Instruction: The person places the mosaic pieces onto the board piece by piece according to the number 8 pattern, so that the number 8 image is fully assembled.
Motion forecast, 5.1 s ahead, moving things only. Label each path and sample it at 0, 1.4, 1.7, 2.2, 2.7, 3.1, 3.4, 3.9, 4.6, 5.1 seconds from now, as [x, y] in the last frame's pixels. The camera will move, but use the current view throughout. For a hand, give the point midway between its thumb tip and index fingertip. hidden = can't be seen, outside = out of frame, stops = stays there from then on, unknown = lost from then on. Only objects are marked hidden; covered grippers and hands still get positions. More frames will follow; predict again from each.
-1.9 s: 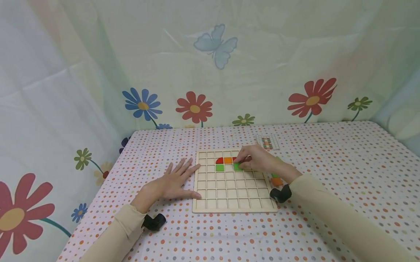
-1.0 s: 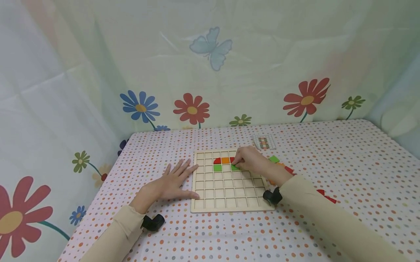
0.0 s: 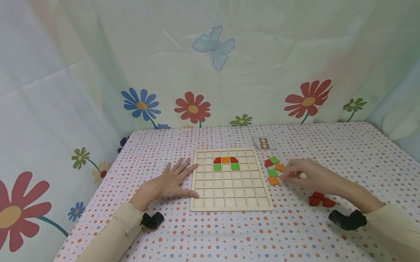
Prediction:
red quarter-circle tile: [314, 201] [306, 198] [302, 193] [302, 193] [303, 193] [302, 193] [303, 193] [301, 193] [259, 177] [221, 172]
right hand: [292, 183] [314, 200] [310, 196] [310, 194] [312, 194] [311, 194] [312, 194] [311, 194] [266, 181] [230, 172]

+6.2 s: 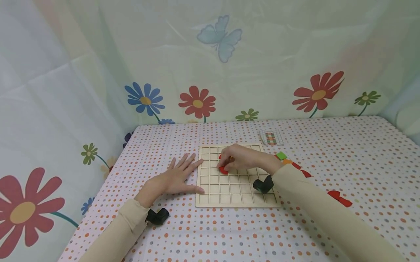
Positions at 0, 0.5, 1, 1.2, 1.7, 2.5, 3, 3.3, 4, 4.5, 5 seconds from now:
right hand: [231, 170] [230, 170] [229, 170] [229, 170] [231, 170] [236, 171] [248, 178] [289, 193] [339, 194] [340, 195] unknown

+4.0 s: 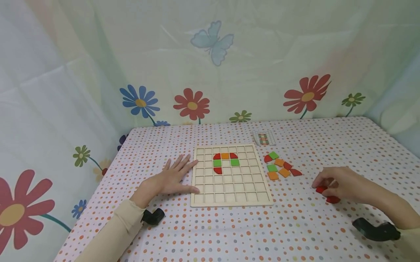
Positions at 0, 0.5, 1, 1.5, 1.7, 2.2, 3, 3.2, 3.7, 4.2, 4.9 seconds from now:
red quarter-circle tile: [322, 190] [322, 190] hidden hidden hidden [237, 167] [236, 170] stops

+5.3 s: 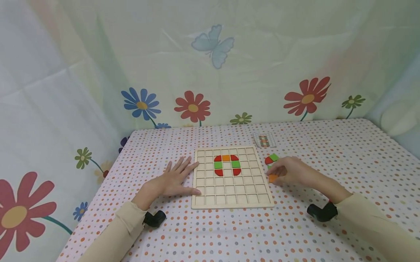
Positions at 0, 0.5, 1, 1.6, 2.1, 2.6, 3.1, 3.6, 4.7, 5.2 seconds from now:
orange square tile: [273, 178] [275, 178] [254, 169] [228, 172] stops
right hand: [280, 181] [281, 180] [262, 168] [236, 170] [235, 171] [235, 171] [235, 171] [233, 171] [291, 177] [294, 178]

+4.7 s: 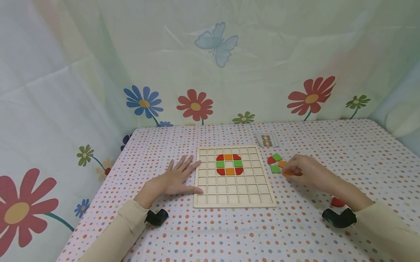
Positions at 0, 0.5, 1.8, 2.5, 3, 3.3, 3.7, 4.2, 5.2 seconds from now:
orange square tile: [288, 173] [288, 176] [268, 172] [232, 179] stops
right hand: [294, 178] [297, 178] [275, 172] [238, 178] [237, 179] [236, 179] [238, 178] [253, 174] [308, 174]

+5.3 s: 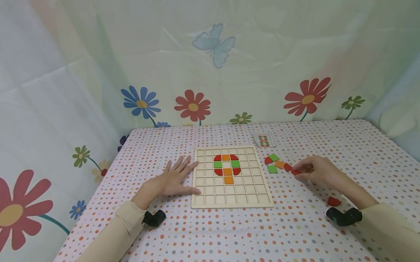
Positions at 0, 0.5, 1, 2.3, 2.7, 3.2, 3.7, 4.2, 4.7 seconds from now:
red quarter-circle tile: [296, 172] [297, 172] [290, 170] [238, 179] stops
right hand: [305, 174] [306, 175] [300, 173] [244, 177] [245, 178] [243, 179] [250, 177] [291, 166] [295, 167]

